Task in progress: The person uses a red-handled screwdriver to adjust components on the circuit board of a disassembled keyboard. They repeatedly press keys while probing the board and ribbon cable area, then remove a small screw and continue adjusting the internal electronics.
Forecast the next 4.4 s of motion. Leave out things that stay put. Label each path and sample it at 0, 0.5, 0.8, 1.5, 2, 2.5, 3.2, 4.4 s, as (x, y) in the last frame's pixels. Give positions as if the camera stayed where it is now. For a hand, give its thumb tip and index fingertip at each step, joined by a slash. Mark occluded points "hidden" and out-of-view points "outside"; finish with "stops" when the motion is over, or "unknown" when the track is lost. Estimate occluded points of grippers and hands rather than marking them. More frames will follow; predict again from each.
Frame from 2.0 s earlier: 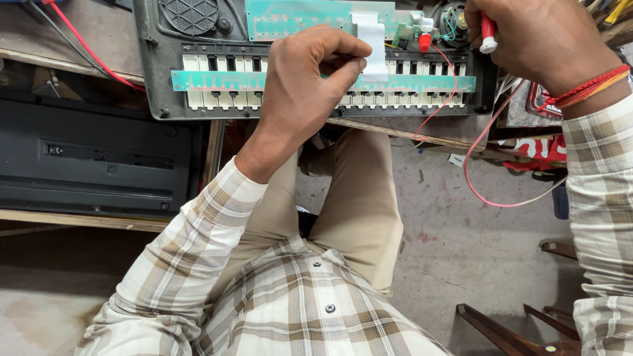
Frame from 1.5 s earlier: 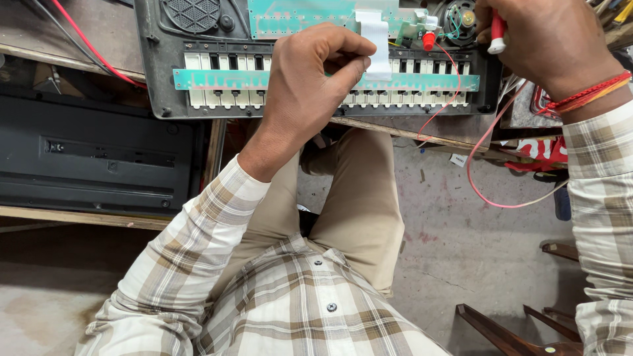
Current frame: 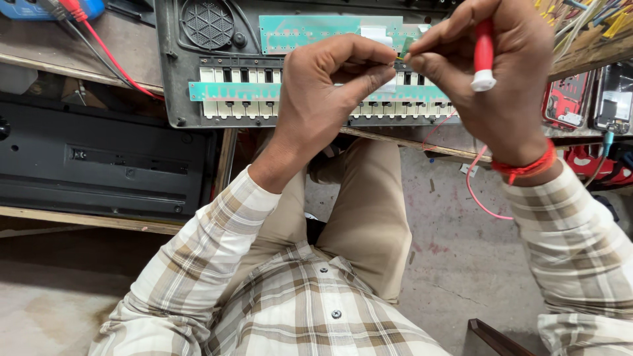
red-handled screwdriver: (484, 49) (474, 48) (470, 56) (478, 44) outside outside outside outside
left hand: (388, 68)/(391, 55) (394, 70)/(388, 63) (393, 75)/(388, 68) (405, 89)/(390, 65) (389, 73)/(382, 64) stops
right hand: (420, 52)/(456, 36) (404, 48)/(444, 38) (410, 58)/(441, 44) (424, 65)/(448, 45) (504, 5)/(486, 0) (487, 4)/(486, 1) (490, 8)/(500, 5) (482, 6)/(497, 1)

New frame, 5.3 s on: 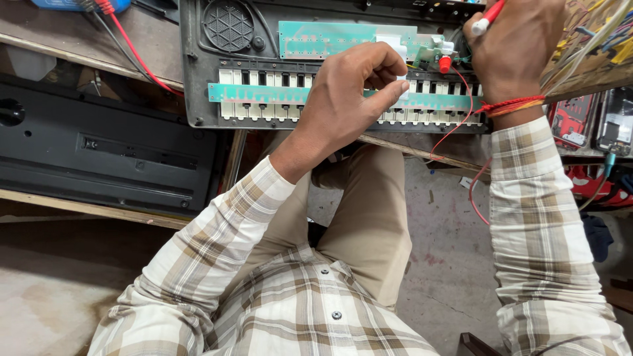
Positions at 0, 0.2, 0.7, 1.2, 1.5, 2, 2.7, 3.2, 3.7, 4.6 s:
red-handled screwdriver: (492, 13) (502, 11) (607, 85) (570, 70) (554, 65) (557, 60) (542, 53) (538, 48) (544, 39) (539, 48)
left hand: (404, 82)/(396, 77) (404, 81)/(397, 77) (411, 84)/(404, 76) (483, 107)/(498, 61) (468, 121)/(476, 62) (462, 119)/(463, 67) (466, 115)/(463, 70) stops
right hand: (489, 21)/(504, 20) (505, 16)/(508, 16) (574, 60)/(551, 69) (541, 76)/(595, 64) (536, 56)/(598, 59) (538, 50)/(601, 53) (537, 48)/(578, 45) (539, 42)/(571, 48) (535, 35)/(576, 39) (523, 33)/(563, 46)

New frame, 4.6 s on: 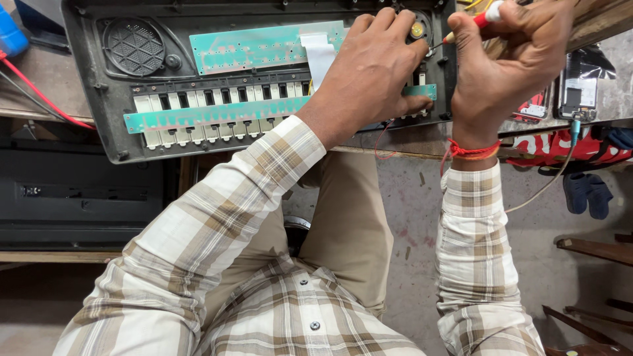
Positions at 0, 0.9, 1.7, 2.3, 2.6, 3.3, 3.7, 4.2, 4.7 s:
red-handled screwdriver: (477, 23) (474, 15) (503, 19) outside outside outside outside (403, 48) outside
left hand: (422, 101)/(413, 53) (422, 102)/(411, 55) (418, 77)/(404, 46) (359, 82)/(349, 62) (360, 85)/(350, 64) (363, 86)/(350, 67) (362, 84)/(349, 65) (354, 60)/(346, 57) (350, 79)/(341, 82)
right hand: (458, 9)/(500, 18) (460, 6)/(504, 9) (487, 19)/(521, 15) outside (406, 12)/(433, 0) outside outside (368, 44)/(390, 31) outside

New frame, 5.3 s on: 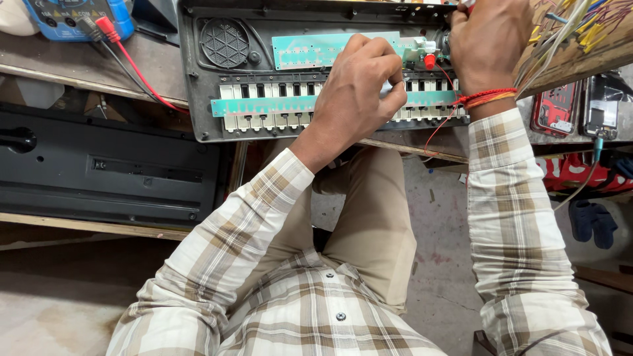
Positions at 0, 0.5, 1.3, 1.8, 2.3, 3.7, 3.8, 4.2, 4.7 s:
red-handled screwdriver: (468, 3) (475, 1) (468, 69) (451, 74) (451, 71) (447, 70) (450, 71) (483, 48) (490, 9)
left hand: (398, 85)/(390, 87) (398, 83)/(390, 86) (404, 72)/(400, 69) (403, 74)/(400, 70) (404, 71)/(399, 70) (409, 75)/(408, 68) (408, 75)/(409, 66) (411, 76)/(407, 68) (410, 81)/(400, 79)
right hand: (463, 14)/(474, 14) (464, 13)/(476, 6) (425, 58)/(455, 47) (411, 63)/(441, 58) (414, 63)/(426, 52) (417, 64)/(422, 62) (416, 67)/(421, 62) (457, 38)/(459, 35) (480, 17)/(469, 13)

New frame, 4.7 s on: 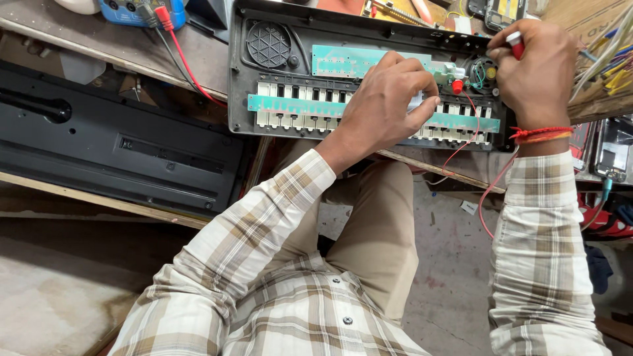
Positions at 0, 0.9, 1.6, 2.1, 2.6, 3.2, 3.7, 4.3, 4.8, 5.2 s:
red-handled screwdriver: (516, 45) (531, 50) (523, 52) (518, 54) (514, 56) (502, 60) (497, 62) (498, 56) (489, 49) (498, 52)
right hand: (506, 51)/(495, 46) (501, 47)/(502, 42) (496, 51)/(497, 47) (500, 55)/(497, 54) (502, 53)/(498, 60) (484, 62)/(484, 60) (481, 61)/(481, 57) (473, 60)/(481, 58) (466, 56)/(470, 56) (475, 58)/(477, 54)

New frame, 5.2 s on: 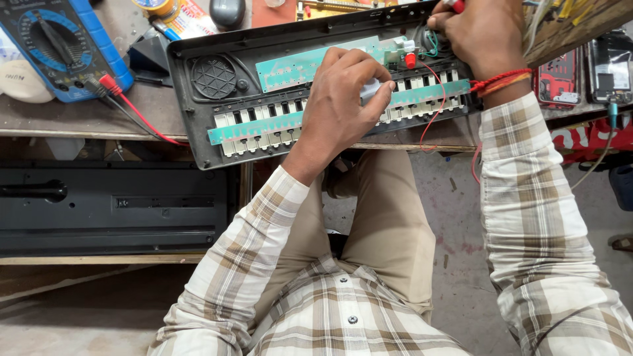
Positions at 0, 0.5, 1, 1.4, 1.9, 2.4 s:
red-handled screwdriver: (456, 5) (471, 4) (455, 6) stops
right hand: (434, 18)/(435, 14) (441, 18)/(444, 12) (446, 16)/(441, 12) (447, 11)/(441, 11) (443, 16)/(440, 13) (437, 18)/(445, 21)

